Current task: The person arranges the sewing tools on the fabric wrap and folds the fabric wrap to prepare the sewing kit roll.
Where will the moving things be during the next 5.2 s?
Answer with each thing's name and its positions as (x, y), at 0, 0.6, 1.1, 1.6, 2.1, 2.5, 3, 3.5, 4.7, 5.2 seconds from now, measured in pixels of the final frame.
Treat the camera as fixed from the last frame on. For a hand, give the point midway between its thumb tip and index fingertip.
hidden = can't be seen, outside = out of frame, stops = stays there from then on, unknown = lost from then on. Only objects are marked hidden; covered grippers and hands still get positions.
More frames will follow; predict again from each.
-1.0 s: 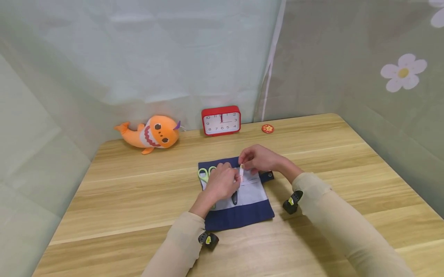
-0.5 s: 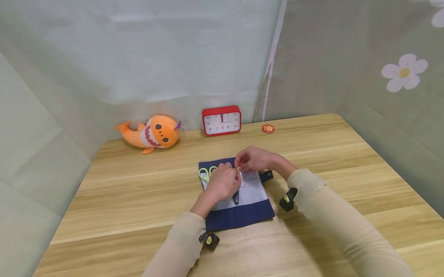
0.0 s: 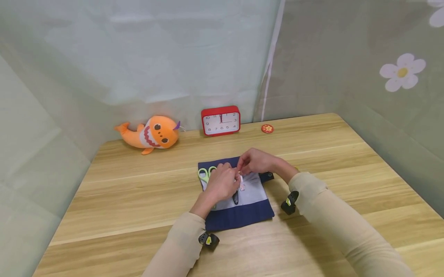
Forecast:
gold thimble ring: hidden (295, 170) (295, 170) (295, 169) (294, 169) (294, 170) (288, 164) (258, 166) (254, 173) (253, 175)
left hand: (230, 182) (230, 183) (230, 182) (232, 182) (237, 181) (243, 182) stops
right hand: (233, 173) (234, 176) (241, 165) (279, 159) (288, 168) (288, 170) (280, 164) (251, 168) (247, 175) (247, 175)

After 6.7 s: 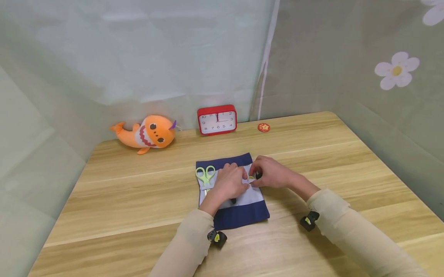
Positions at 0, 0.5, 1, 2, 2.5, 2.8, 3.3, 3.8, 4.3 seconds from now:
navy and grey fabric wrap: (232, 191) (232, 191) (232, 191) (230, 192) (230, 191) (233, 189) (238, 185) stops
gold thimble ring: (250, 178) (250, 181) (249, 181) (232, 164) stops
left hand: (240, 184) (239, 184) (240, 184) (194, 163) (191, 169) (184, 181) (195, 211) (201, 217) (202, 219)
right hand: (244, 181) (244, 183) (244, 184) (252, 215) (258, 208) (264, 187) (257, 159) (255, 157) (262, 194)

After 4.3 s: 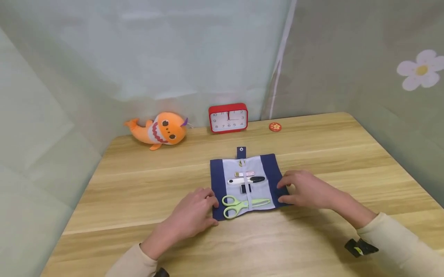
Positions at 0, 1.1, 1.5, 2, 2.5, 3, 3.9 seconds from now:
navy and grey fabric wrap: (248, 185) (247, 176) (247, 174) (247, 175) (247, 175) (245, 171) (242, 166)
left hand: (210, 216) (206, 185) (209, 182) (212, 189) (210, 195) (209, 186) (207, 164)
right hand: (271, 194) (273, 178) (268, 176) (269, 180) (273, 185) (270, 171) (260, 156)

